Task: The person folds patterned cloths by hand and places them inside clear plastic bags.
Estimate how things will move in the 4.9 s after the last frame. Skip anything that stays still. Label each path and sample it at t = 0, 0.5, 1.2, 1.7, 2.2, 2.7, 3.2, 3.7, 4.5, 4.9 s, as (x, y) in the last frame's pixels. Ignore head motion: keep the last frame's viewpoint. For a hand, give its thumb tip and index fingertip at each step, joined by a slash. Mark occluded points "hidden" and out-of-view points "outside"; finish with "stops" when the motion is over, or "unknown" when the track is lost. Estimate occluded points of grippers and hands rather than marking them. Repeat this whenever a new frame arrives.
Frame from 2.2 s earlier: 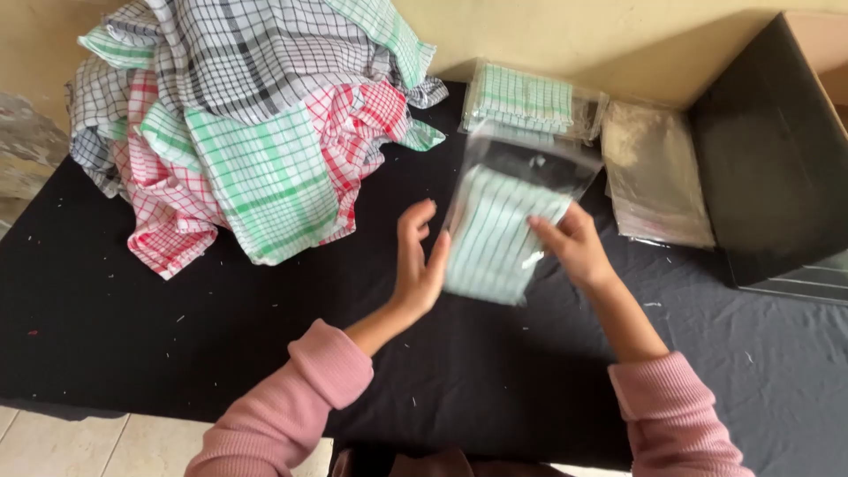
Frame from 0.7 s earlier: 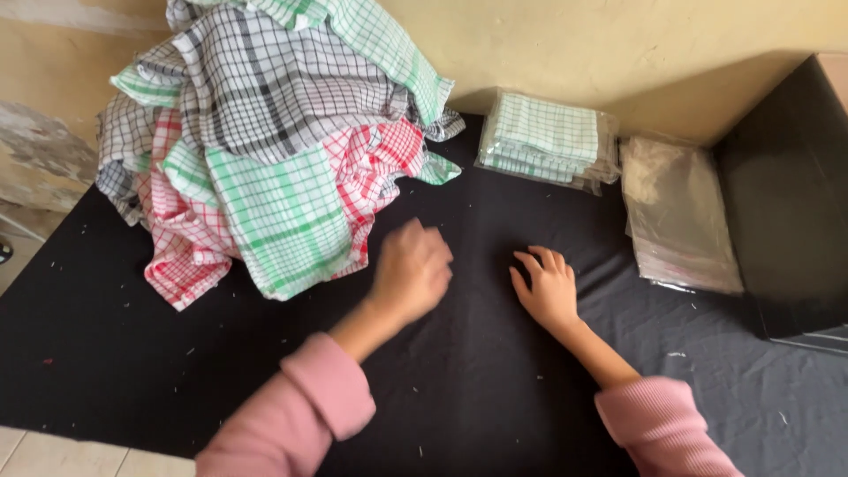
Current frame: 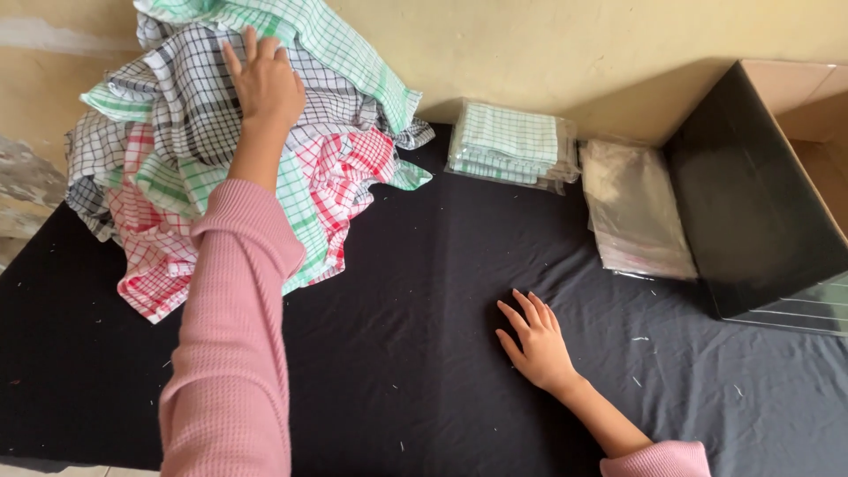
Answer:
green and white checked cloth: (334, 44) (341, 124) (414, 283) (470, 276) (489, 277) (492, 252) (453, 293) (451, 298) (450, 286) (479, 300)
left hand: (296, 73)/(285, 55) (420, 214)/(419, 213) (502, 413)/(510, 391) (372, 269)/(385, 260) (342, 237)/(362, 219) (317, 208)/(319, 192) (319, 363)/(361, 336) (435, 278)/(419, 267) (393, 240)/(388, 227) (472, 290)/(466, 241)
right hand: (500, 333)/(500, 304) (496, 332)/(497, 303) (496, 328)/(488, 320) (576, 308)/(586, 320) (664, 275)/(658, 282) (674, 268)/(668, 275) (605, 371)/(585, 355) (510, 322)/(516, 312) (560, 257)/(573, 255) (554, 239)/(555, 231)

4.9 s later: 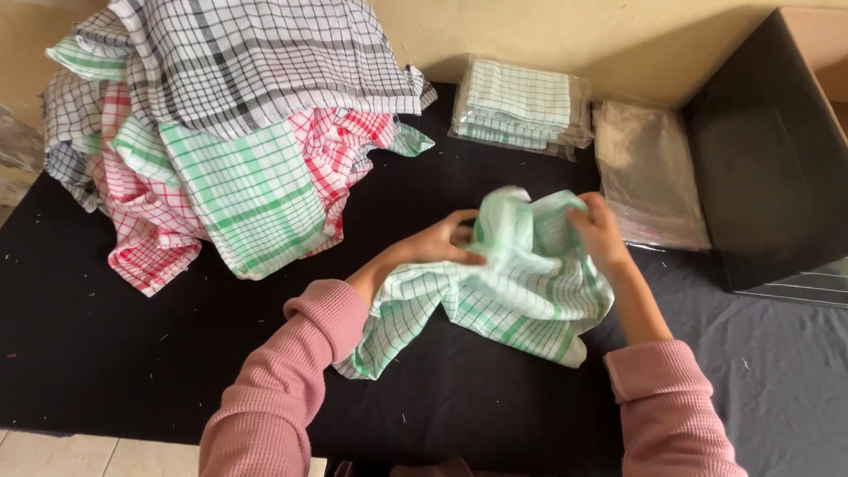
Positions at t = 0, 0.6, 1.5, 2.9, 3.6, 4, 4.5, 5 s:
green and white checked cloth: (490, 276) (499, 243) (490, 231) (491, 255) (477, 281) (483, 279) (484, 276) (485, 268)
left hand: (483, 266)/(477, 213) (394, 171)/(386, 156) (454, 331)/(416, 289) (323, 307)/(326, 324) (388, 219)/(384, 191) (371, 143)/(371, 137) (377, 181)/(375, 163) (361, 230)/(347, 230)
right hand: (568, 211)/(569, 203) (673, 187)/(676, 184) (513, 354)/(521, 322) (580, 338)/(571, 320) (602, 236)/(611, 214) (623, 178)/(633, 175) (620, 187)/(633, 173) (616, 271)/(647, 251)

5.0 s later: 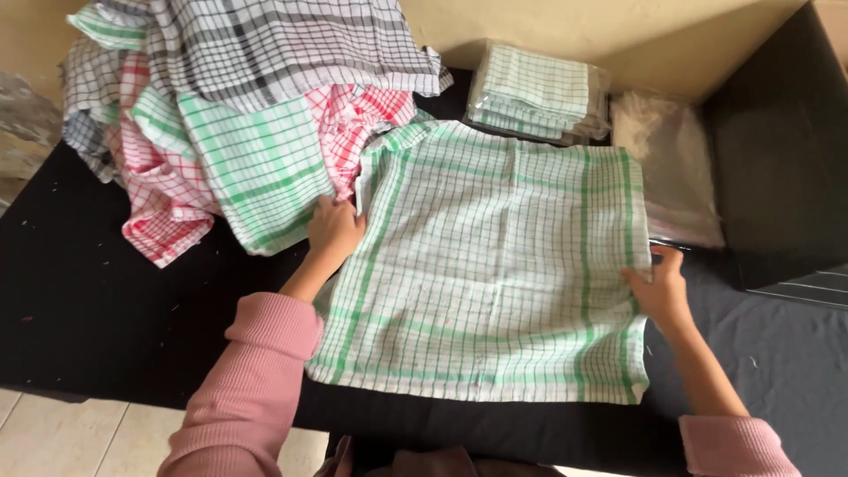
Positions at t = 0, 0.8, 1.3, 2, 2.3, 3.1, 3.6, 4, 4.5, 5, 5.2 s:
green and white checked cloth: (488, 262) (486, 272) (487, 278) (486, 286) (485, 283) (493, 231) (491, 226) stops
left hand: (364, 219)/(350, 218) (327, 249)/(316, 250) (318, 325)/(296, 274) (360, 336)/(378, 301) (278, 325)/(312, 326) (321, 243)/(336, 228) (336, 201)/(323, 231) (334, 189)/(336, 183) (328, 189)/(329, 202) (402, 288)/(410, 253) (355, 279)/(373, 249)
right hand: (622, 270)/(654, 252) (643, 339)/(668, 328) (644, 406)/(662, 379) (590, 369)/(587, 323) (675, 386)/(643, 373) (648, 300)/(641, 284) (645, 252)/(648, 271) (648, 242)/(647, 238) (646, 244)/(647, 231) (551, 295)/(548, 260) (575, 333)/(573, 277)

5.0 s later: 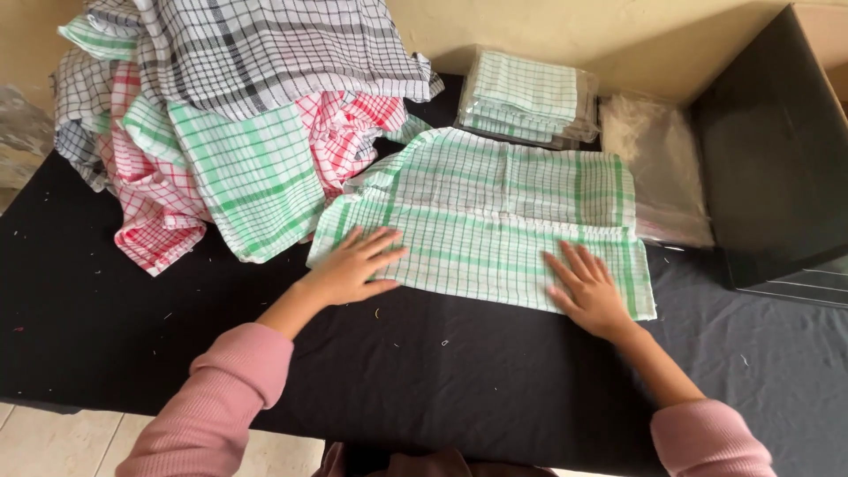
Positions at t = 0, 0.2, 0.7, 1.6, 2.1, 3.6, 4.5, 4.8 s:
green and white checked cloth: (486, 223) (489, 222) (487, 262) (478, 266) (480, 264) (478, 300) stops
left hand: (400, 285)/(408, 251) (354, 277)/(372, 247) (298, 310)/(340, 292) (381, 180)/(388, 161) (371, 170)/(373, 163) (444, 276)/(458, 263) (346, 236)/(319, 233) (346, 258)/(310, 249)
right hand: (547, 291)/(544, 256) (572, 329)/(570, 273) (663, 371)/(602, 346) (592, 202)/(593, 175) (627, 202)/(636, 198) (544, 281)/(548, 254) (628, 278)/(643, 281) (622, 281)/(658, 283)

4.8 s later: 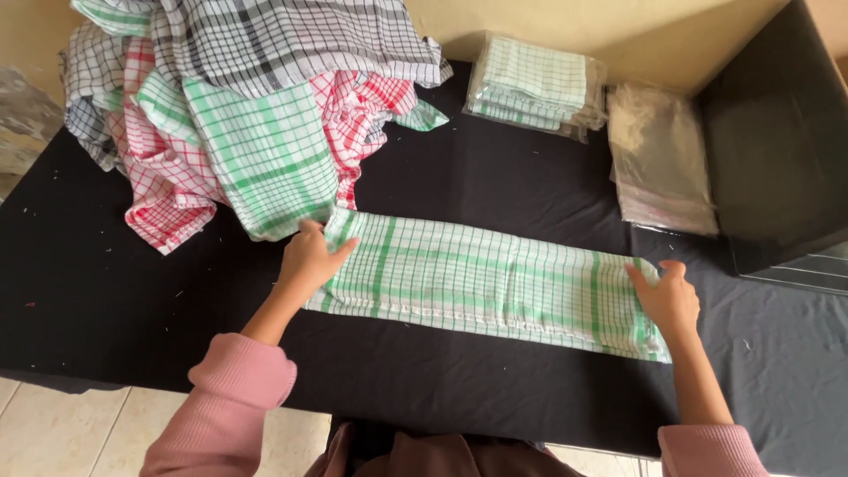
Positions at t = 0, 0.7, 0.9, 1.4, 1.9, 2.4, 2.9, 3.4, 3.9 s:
green and white checked cloth: (488, 281) (489, 278) (488, 276) (492, 277) (536, 281) stops
left hand: (357, 240)/(321, 231) (346, 233)/(332, 259) (339, 238)/(331, 250) (360, 250)/(342, 240) (463, 279)/(458, 258) (438, 287)/(453, 260) (456, 328)/(451, 262) (443, 300)/(451, 275) (459, 342)/(471, 288)
right hand: (629, 265)/(664, 268) (651, 275)/(684, 267) (654, 284)/(663, 273) (487, 270)/(489, 246) (474, 223)/(470, 223) (458, 250)/(500, 210) (485, 300)/(482, 286) (471, 315)/(474, 290) (486, 305)/(490, 309)

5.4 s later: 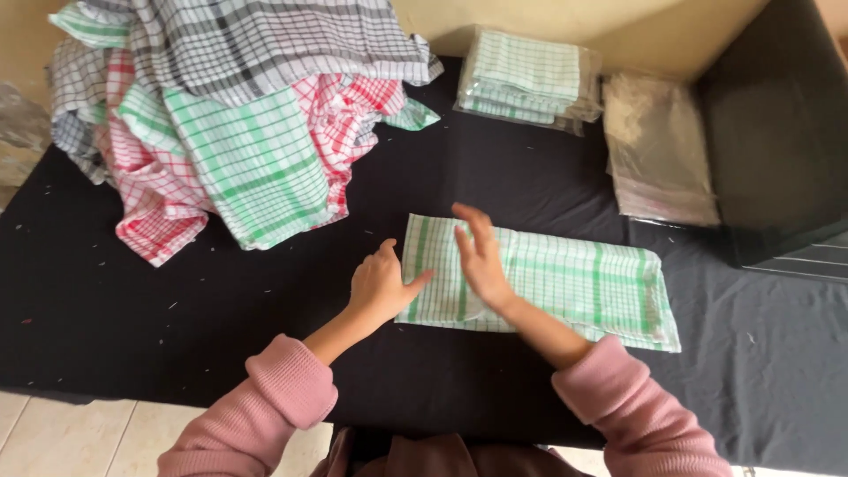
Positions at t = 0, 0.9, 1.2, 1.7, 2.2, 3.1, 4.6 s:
green and white checked cloth: (537, 280) (555, 281) (554, 285) (553, 289) (553, 289) (530, 292) (556, 307)
left hand: (430, 274)/(390, 245) (522, 284)/(511, 250) (504, 295)/(523, 281) (505, 328)/(526, 311) (502, 338)/(521, 321) (479, 271)/(487, 243) (560, 365)/(584, 347)
right hand: (459, 230)/(453, 208) (561, 223)/(499, 229) (517, 251)/(516, 252) (525, 248)/(558, 208) (508, 250)/(511, 222) (511, 247)/(496, 226) (550, 274)/(554, 259)

